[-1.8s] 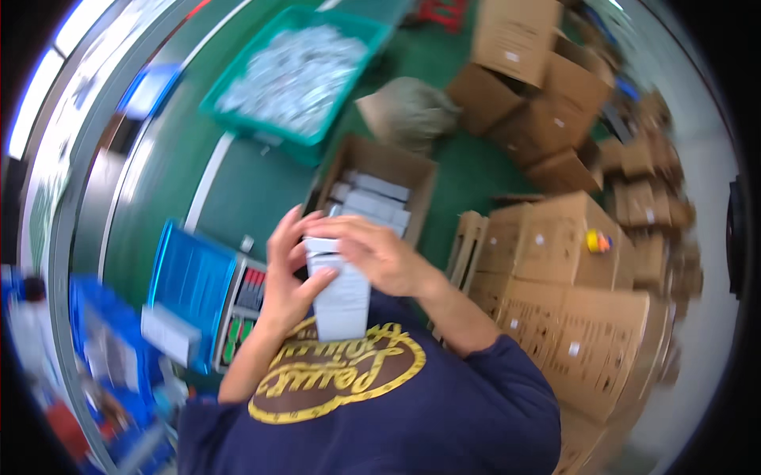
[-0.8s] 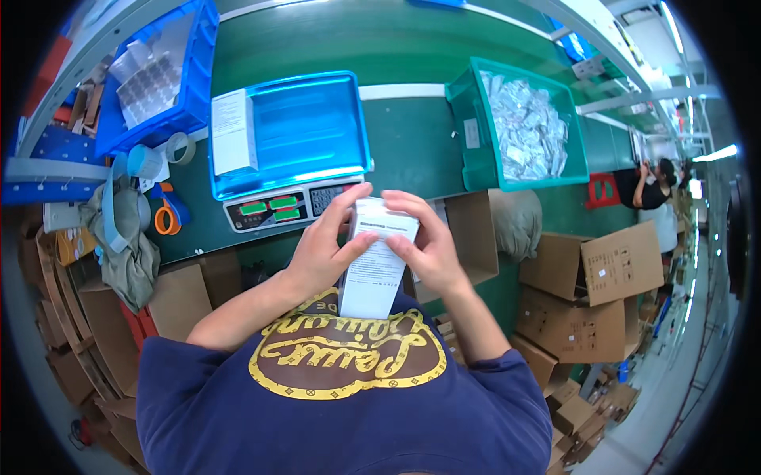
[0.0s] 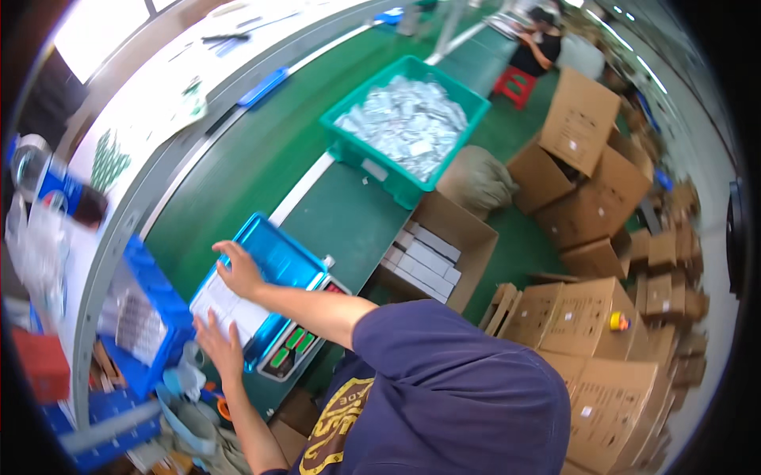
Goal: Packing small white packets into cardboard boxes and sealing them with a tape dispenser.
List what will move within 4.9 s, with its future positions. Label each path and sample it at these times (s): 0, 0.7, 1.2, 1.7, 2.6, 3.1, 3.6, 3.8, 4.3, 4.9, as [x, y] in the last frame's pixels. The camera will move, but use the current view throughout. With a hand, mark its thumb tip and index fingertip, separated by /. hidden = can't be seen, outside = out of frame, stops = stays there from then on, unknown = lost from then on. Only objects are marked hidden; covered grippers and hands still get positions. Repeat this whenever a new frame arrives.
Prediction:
small white printed box: hidden [427, 19] [427, 19] [427, 19] [427, 19] [427, 19] [398, 36] [410, 31] [504, 46] [545, 73]
small clear packet with white part: hidden hidden hidden hidden hidden [502, 79] [512, 109] [513, 96] [504, 42] hidden
left hand: [231, 327]/[208, 313] [409, 291]/[404, 291] [398, 149]/[381, 157] [351, 189]/[345, 184] [400, 136]/[396, 136] [490, 65]/[484, 63] [393, 28]/[385, 32] [408, 40]/[396, 38] [498, 69]/[487, 46] [535, 94]/[517, 81]
right hand: [221, 266]/[219, 248] [465, 270]/[461, 278] [505, 308]/[503, 305] [525, 256]/[520, 253] [529, 137]/[525, 135] [503, 82]/[495, 77] [518, 109]/[517, 107] [516, 96]/[515, 94] [507, 43]/[511, 42] [540, 89]/[523, 72]

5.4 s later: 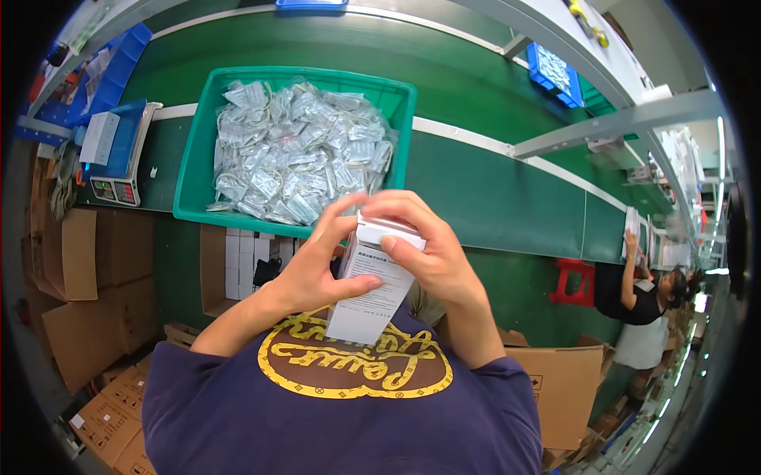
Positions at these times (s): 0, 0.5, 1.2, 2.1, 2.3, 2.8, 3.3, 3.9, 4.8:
small white printed box: [375, 280] [284, 211] [121, 127] hidden hidden hidden hidden hidden hidden
left hand: [378, 282]/[372, 222] [316, 217]/[269, 149] [119, 149]/[103, 151] [454, 416]/[464, 417] [426, 430]/[430, 425] [435, 422]/[436, 415] outside outside outside
right hand: [387, 240]/[379, 217] [323, 161]/[308, 151] [396, 152]/[394, 141] [364, 405]/[362, 403] [373, 411]/[368, 407] [360, 443]/[357, 442] outside [245, 455]/[236, 457] outside

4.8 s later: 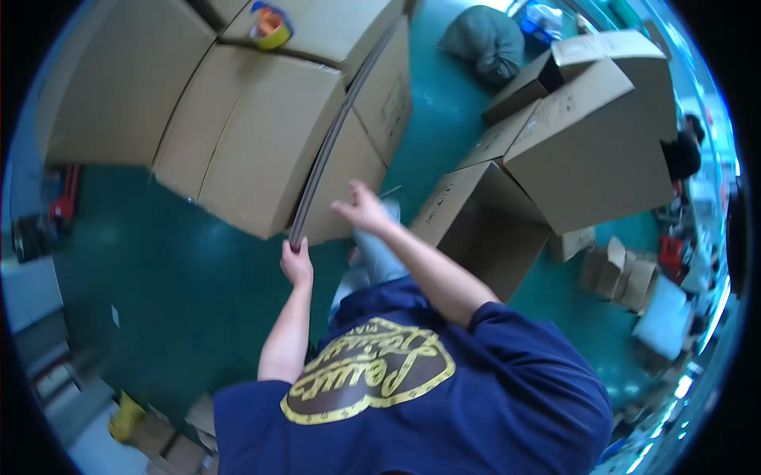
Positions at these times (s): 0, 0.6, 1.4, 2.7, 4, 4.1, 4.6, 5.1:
large brown cardboard carton: [354, 140] [369, 154] [394, 238] [341, 334] [326, 333] [321, 337] [337, 336] [328, 353]
left hand: [306, 241]/[298, 250] [312, 253]/[311, 242] [340, 280]/[332, 255] [333, 399]/[335, 376] [302, 366]/[316, 356] [290, 361]/[303, 353] [327, 314]/[341, 315] [313, 340]/[307, 318]
right hand: [330, 207]/[350, 182] [327, 239]/[352, 216] [367, 358]/[380, 344] [322, 428]/[333, 414] [356, 427]/[375, 431] [358, 431]/[378, 437] [360, 419]/[378, 413] [337, 390]/[352, 381]

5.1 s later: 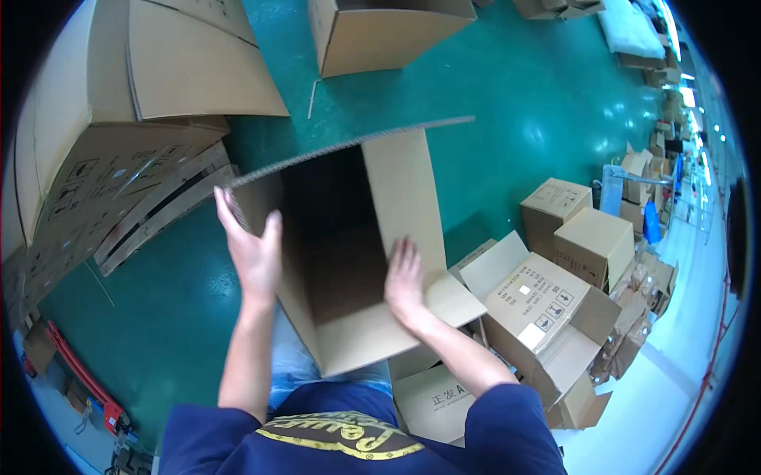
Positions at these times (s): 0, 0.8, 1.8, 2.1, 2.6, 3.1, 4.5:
large brown cardboard carton: [351, 243] [382, 235] [384, 217] [395, 226] [397, 187] [409, 191] [379, 148]
left hand: [271, 211]/[222, 181] [351, 184]/[324, 174] [368, 218]/[372, 196] [359, 208]/[368, 155] [349, 226]/[287, 170] [375, 232]/[310, 229] unknown
right hand: [401, 271]/[404, 239] [459, 296]/[478, 287] [398, 223]/[410, 209] [405, 234]/[450, 251] [424, 237]/[474, 227] [437, 198]/[475, 166] [382, 141]/[399, 136]

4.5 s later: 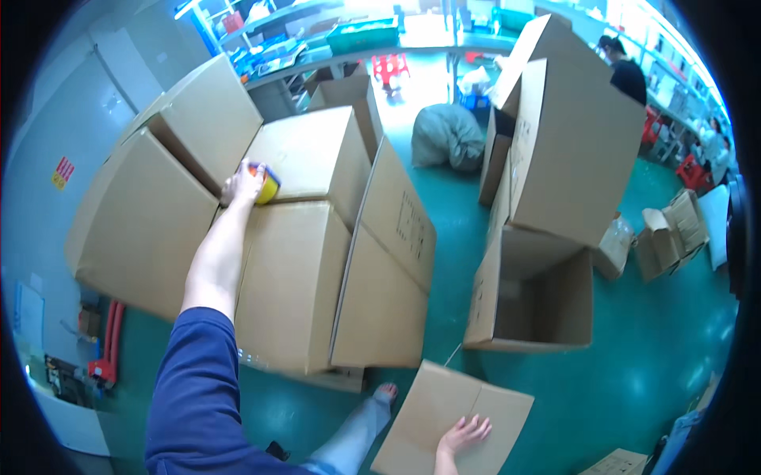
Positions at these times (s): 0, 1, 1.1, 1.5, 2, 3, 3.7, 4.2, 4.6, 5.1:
large brown cardboard carton: [452, 425] [441, 405] [441, 399] [441, 399] [438, 398] [441, 383] stops
blue and orange tape dispenser: [262, 184] [463, 403] [458, 397] [463, 395] [466, 399] [456, 399] [451, 401] stops
left hand: [255, 162]/[234, 159] [456, 414]/[461, 389] [452, 413]/[458, 387] [445, 399]/[468, 375] [446, 378]/[467, 349] [458, 369]/[463, 355] [461, 368]/[464, 362] [458, 366]/[466, 362] [459, 368]/[466, 361] [459, 365]/[460, 364]
right hand: [460, 416]/[474, 415] [458, 414]/[461, 411] [464, 407]/[471, 404] [453, 398]/[468, 397] [454, 400]/[474, 401] [438, 395]/[465, 393] stops

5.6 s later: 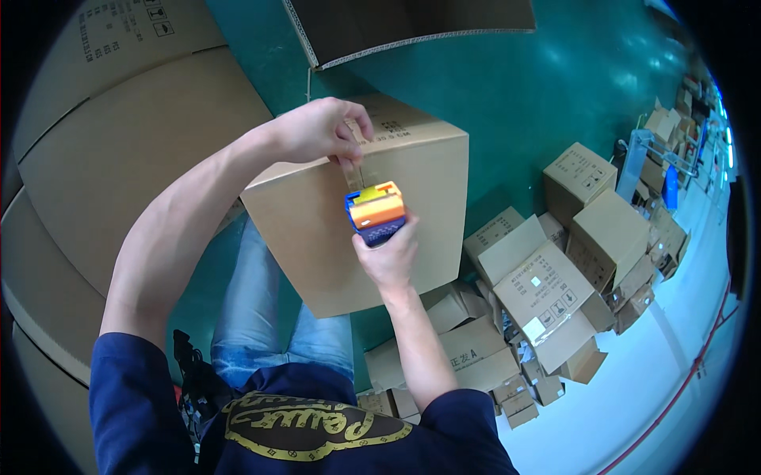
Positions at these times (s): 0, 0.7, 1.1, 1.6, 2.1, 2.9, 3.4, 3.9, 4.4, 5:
large brown cardboard carton: [359, 204] [359, 204] [359, 204] [359, 204] [359, 204] [364, 193] [372, 199] [375, 217] [374, 225] [406, 252]
blue and orange tape dispenser: [376, 213] [388, 249] [397, 247] [389, 241] [379, 242] [376, 244] [370, 234] [369, 225] [366, 231] [354, 223]
left hand: [360, 150]/[362, 138] [344, 108]/[345, 90] [342, 110]/[341, 91] [347, 118]/[341, 110] [338, 96]/[324, 99] [346, 129]/[341, 130] [397, 121]/[379, 114] [377, 155]/[369, 135] [375, 140]/[363, 139] [394, 165]/[403, 127]
right hand: [355, 229]/[396, 203] [369, 264]/[401, 244] [377, 263]/[409, 245] [373, 259]/[404, 240] [368, 260]/[398, 238] [364, 261]/[396, 239] [363, 251]/[391, 232] [357, 254]/[387, 236] [360, 249]/[386, 236] [359, 244]/[380, 241]

